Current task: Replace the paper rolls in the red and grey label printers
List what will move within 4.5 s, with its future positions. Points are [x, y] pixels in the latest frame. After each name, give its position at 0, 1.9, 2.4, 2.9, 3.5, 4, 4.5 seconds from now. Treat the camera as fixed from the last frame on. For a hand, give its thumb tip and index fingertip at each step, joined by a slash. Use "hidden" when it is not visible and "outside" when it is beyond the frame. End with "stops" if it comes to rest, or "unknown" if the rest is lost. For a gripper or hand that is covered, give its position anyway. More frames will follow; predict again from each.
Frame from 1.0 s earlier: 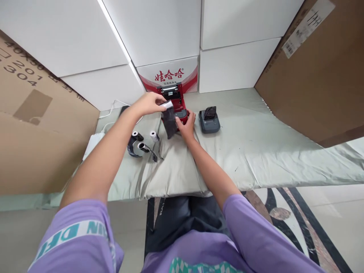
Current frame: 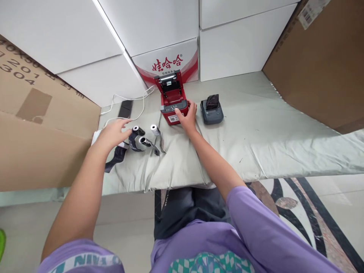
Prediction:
paper roll with black tail: [135, 133] [173, 95] [173, 96] [171, 98] [171, 96] [173, 97] hidden
left hand: [132, 131]/[133, 122] [168, 102]/[169, 99] [169, 99]/[168, 97] [171, 99]/[172, 100] [173, 101]/[172, 97] [177, 94]/[174, 91] [175, 102]/[176, 92]

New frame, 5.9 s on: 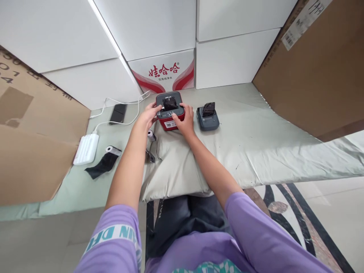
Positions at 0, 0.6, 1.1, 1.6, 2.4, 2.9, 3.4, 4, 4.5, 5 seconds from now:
left hand: [162, 106]/[161, 102] [165, 108]/[162, 98] [198, 130]/[199, 116] [197, 130]/[199, 119] [199, 129]/[200, 121] [199, 130]/[201, 126] stops
right hand: [173, 114]/[179, 105] [178, 112]/[184, 103] [203, 120]/[217, 105] [199, 125]/[218, 106] [201, 123]/[215, 107] [213, 117]/[214, 111] [214, 107]/[212, 103] [208, 96]/[212, 105] [213, 95]/[210, 94] unknown

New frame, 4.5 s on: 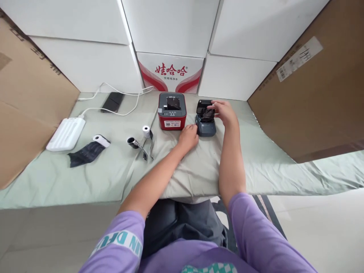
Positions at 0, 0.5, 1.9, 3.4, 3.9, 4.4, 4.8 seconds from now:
black paper roll with white end: [208, 116] hidden [212, 97] [195, 105] [173, 114] [162, 133] [162, 134]
left hand: [195, 134]/[198, 131] [196, 134]/[198, 130] [204, 202]/[205, 194] unknown

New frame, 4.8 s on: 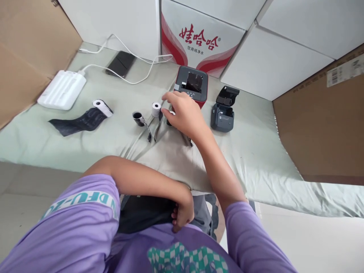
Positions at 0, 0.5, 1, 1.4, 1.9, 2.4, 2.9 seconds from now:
thin black paper roll: [139, 119] [136, 120] [237, 100] [226, 108] [223, 110] hidden hidden
right hand: [165, 110]/[160, 103] [146, 121]/[139, 116] [237, 104]/[237, 97] [227, 112]/[224, 105] [230, 98]/[231, 89] [229, 106]/[229, 112] [219, 100]/[221, 111]

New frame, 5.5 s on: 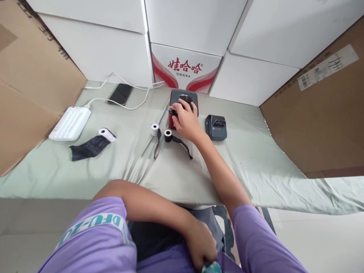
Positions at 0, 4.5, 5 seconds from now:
white paper roll with wide black tail: [106, 136] [101, 138] [180, 79]
right hand: [175, 117]/[170, 108] [108, 137]/[102, 139] [179, 80]/[176, 81]

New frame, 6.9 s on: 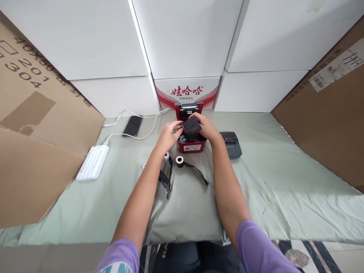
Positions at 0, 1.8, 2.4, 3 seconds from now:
white paper roll with wide black tail: [192, 127] hidden [192, 134] hidden
left hand: [182, 130]/[184, 123] [177, 129]/[182, 121] [179, 129]/[189, 129] [179, 125]/[183, 122]

